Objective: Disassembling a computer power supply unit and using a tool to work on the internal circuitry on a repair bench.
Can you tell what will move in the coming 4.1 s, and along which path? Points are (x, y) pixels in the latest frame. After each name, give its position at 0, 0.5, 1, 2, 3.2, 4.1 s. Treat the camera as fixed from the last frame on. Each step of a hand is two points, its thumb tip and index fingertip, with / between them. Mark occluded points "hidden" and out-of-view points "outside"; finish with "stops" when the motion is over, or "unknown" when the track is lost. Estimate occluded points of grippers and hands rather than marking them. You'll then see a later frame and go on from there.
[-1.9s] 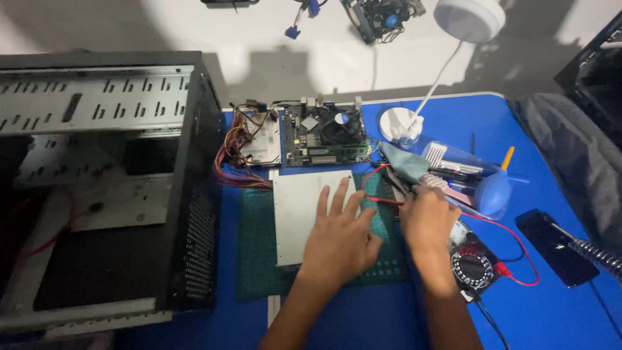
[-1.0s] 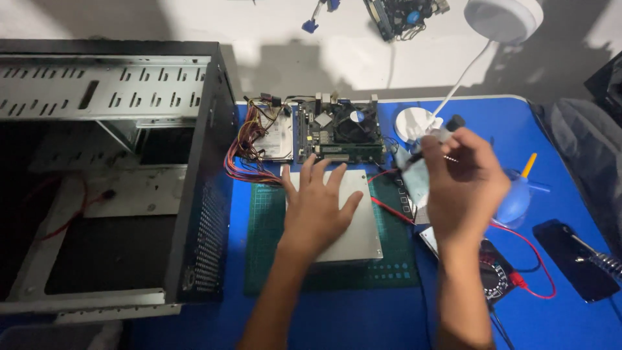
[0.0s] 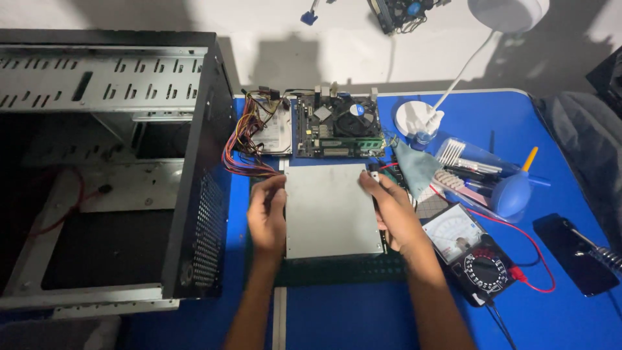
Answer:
black and white screwdriver: (378, 183) (379, 178) (378, 179) (386, 179) (390, 182) (413, 135)
left hand: (281, 190)/(281, 178) (280, 188)/(286, 170) (283, 187)/(284, 168) (285, 192)/(286, 173) (293, 187)/(285, 167) (363, 185)/(364, 160)
right hand: (363, 177)/(360, 180) (367, 177)/(361, 180) (366, 179)/(361, 180) (367, 179)/(371, 181) (385, 161)/(372, 178) (449, 124)/(404, 113)

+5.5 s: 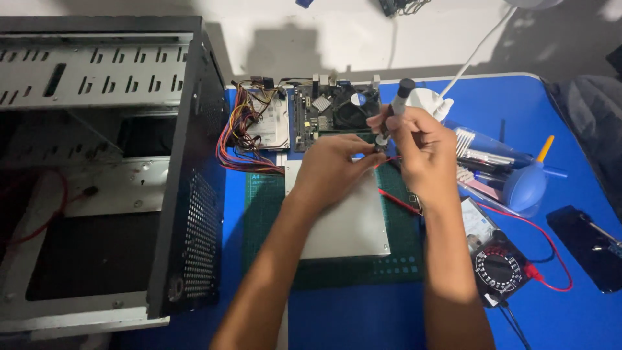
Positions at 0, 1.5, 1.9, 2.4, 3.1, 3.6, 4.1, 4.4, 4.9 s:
black and white screwdriver: (393, 117) (395, 116) (395, 120) (388, 114) (383, 110) (397, 114) (400, 116) (387, 114) (374, 119)
right hand: (387, 118)/(380, 122) (374, 140)/(373, 121) (376, 139)/(388, 138) (366, 140)/(382, 132) (371, 136)/(384, 121) (370, 136)/(385, 135) (382, 134)/(385, 120) (374, 138)/(386, 130) (368, 142)/(380, 125)

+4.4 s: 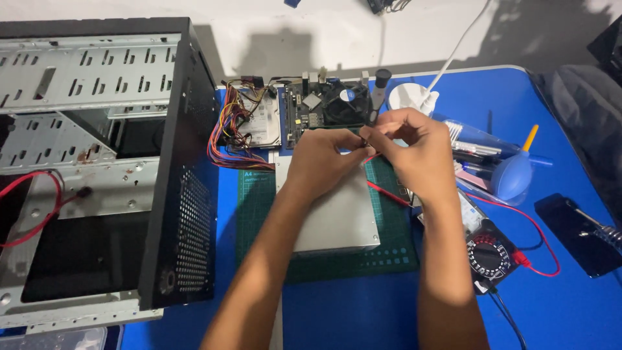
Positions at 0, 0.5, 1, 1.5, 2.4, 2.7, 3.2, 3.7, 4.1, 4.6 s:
black and white screwdriver: (374, 110) (362, 115) (382, 114) (385, 112) (378, 113) (387, 111) (382, 115) (392, 114) stops
left hand: (371, 151)/(366, 143) (370, 146)/(365, 150) (368, 146)/(375, 139) (374, 150)/(370, 147) (374, 151)/(366, 141) (368, 150)/(370, 139) (372, 151)/(367, 142) (364, 155)/(372, 140) stops
right hand: (363, 134)/(374, 125) (357, 138)/(368, 121) (370, 136)/(366, 121) (363, 134)/(368, 118) (365, 135)/(369, 124) (367, 133)/(372, 116) (366, 133)/(378, 131) (369, 129)/(378, 127) (371, 128)/(380, 126) (376, 129)/(382, 118)

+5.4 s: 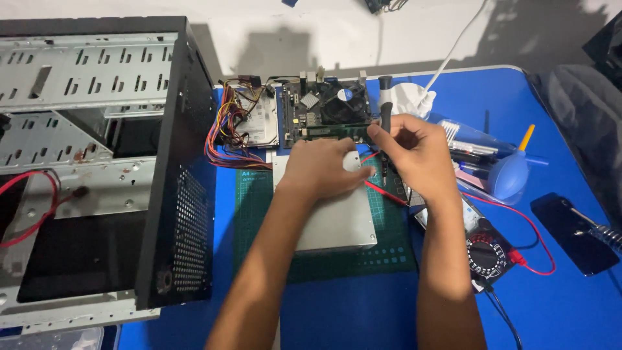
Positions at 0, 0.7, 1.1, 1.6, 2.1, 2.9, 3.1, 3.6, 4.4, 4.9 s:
grey metal power supply unit: (323, 200) (324, 201) (322, 200) (320, 192) (320, 181) stops
black and white screwdriver: (386, 124) (380, 132) (381, 132) (377, 134) (377, 137) (373, 153) (375, 156) (383, 176) (386, 163) (391, 158)
left hand: (374, 170)/(354, 155) (377, 174)/(363, 150) (375, 220)/(362, 155) (346, 252)/(368, 175) (347, 237)/(364, 189) (342, 232)/(374, 188) (346, 234)/(371, 192) (372, 213)/(378, 204) (384, 209)/(374, 199) (386, 200)/(376, 195)
right hand: (373, 131)/(376, 134) (371, 141)/(375, 149) (368, 141)/(385, 157) (362, 139)/(396, 156) (360, 144)/(398, 159) (359, 165)/(370, 172) (359, 174)/(365, 172) (373, 197)/(367, 185) (370, 187)/(371, 169) (374, 183)/(367, 163)

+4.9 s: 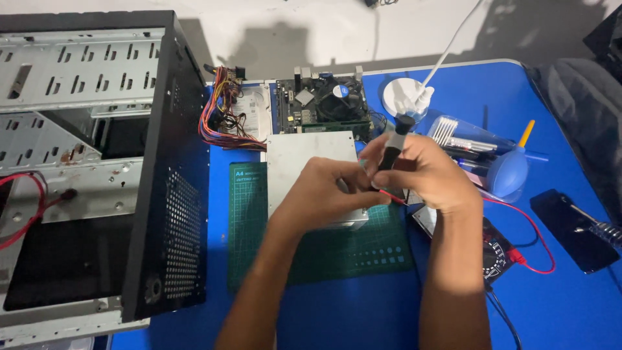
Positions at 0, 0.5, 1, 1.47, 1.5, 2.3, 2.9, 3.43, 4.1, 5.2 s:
black and white screwdriver: (390, 157) (384, 161) (388, 161) (386, 163) (385, 162) (379, 160) (391, 158) (395, 162) (384, 159) (411, 156)
left hand: (385, 202)/(374, 196) (383, 202)/(372, 197) (380, 204)/(376, 195) (381, 201)/(374, 192) (380, 203)/(372, 192) (383, 199)/(378, 193) (383, 199)/(376, 191) (382, 205)/(372, 192) (385, 205)/(379, 191) (363, 214)/(366, 211)
right hand: (372, 184)/(365, 163) (378, 183)/(363, 167) (385, 181)/(368, 160) (388, 174)/(369, 164) (390, 176)/(369, 163) (370, 176)/(367, 166) (397, 169)/(373, 155) (380, 180)/(373, 165) (379, 171)/(374, 152) (384, 135)/(389, 169)

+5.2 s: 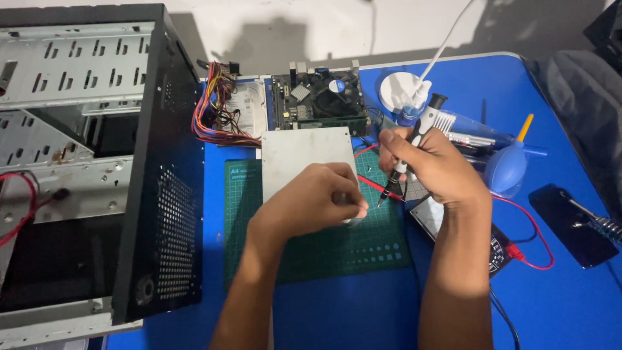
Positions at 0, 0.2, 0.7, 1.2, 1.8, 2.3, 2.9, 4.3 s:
black and white screwdriver: (408, 152) (406, 151) (404, 151) (404, 151) (398, 153) (395, 155) (396, 158) (381, 151)
left hand: (360, 211)/(363, 208) (360, 211)/(363, 208) (367, 209)/(364, 204) (362, 211)/(361, 209) (363, 214)/(361, 212) (362, 213)/(358, 212) (363, 212)/(357, 211) (373, 203)/(363, 197)
right hand: (380, 131)/(386, 166) (376, 133)/(384, 163) (371, 140)/(378, 167) (372, 137)/(381, 165) (365, 152)/(375, 176) (360, 162)/(368, 177) (360, 167)/(371, 184) (370, 169)/(369, 163)

